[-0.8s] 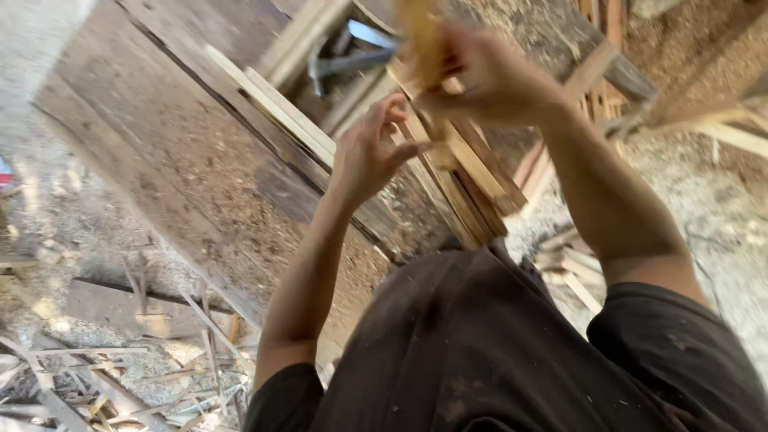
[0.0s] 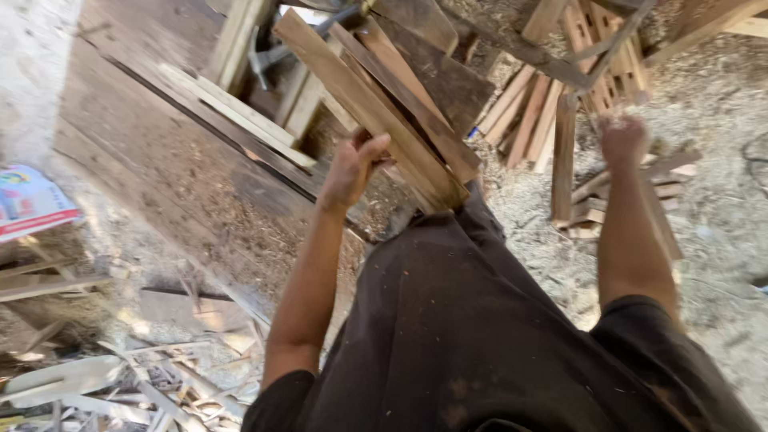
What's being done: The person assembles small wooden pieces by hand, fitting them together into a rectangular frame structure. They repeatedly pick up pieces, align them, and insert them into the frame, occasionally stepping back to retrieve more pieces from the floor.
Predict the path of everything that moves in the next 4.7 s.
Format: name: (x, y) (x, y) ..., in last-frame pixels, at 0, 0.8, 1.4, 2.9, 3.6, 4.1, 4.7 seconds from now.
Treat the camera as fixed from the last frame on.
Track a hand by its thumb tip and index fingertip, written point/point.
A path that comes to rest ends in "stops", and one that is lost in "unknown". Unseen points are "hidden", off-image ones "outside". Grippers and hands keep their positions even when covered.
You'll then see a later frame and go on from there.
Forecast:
yellowish wooden slat with slotted end: (370, 110) (192, 161) (170, 117) (185, 131) (146, 105) (573, 226) hidden
brown wooden slat: hidden (388, 153) (388, 153) (388, 153) (388, 153) (389, 139) (369, 128)
left hand: (383, 135)/(386, 137) (277, 171)/(246, 157) (256, 139)/(204, 123) (267, 146)/(241, 143) (252, 116)/(235, 102) (391, 141)/(379, 164) (370, 155)/(368, 144)
right hand: (584, 98)/(625, 92) (177, 187)/(161, 165) (165, 139)/(135, 118) (156, 155)/(134, 119) (197, 131)/(152, 85) (558, 192)/(567, 206) (492, 68)/(487, 62)

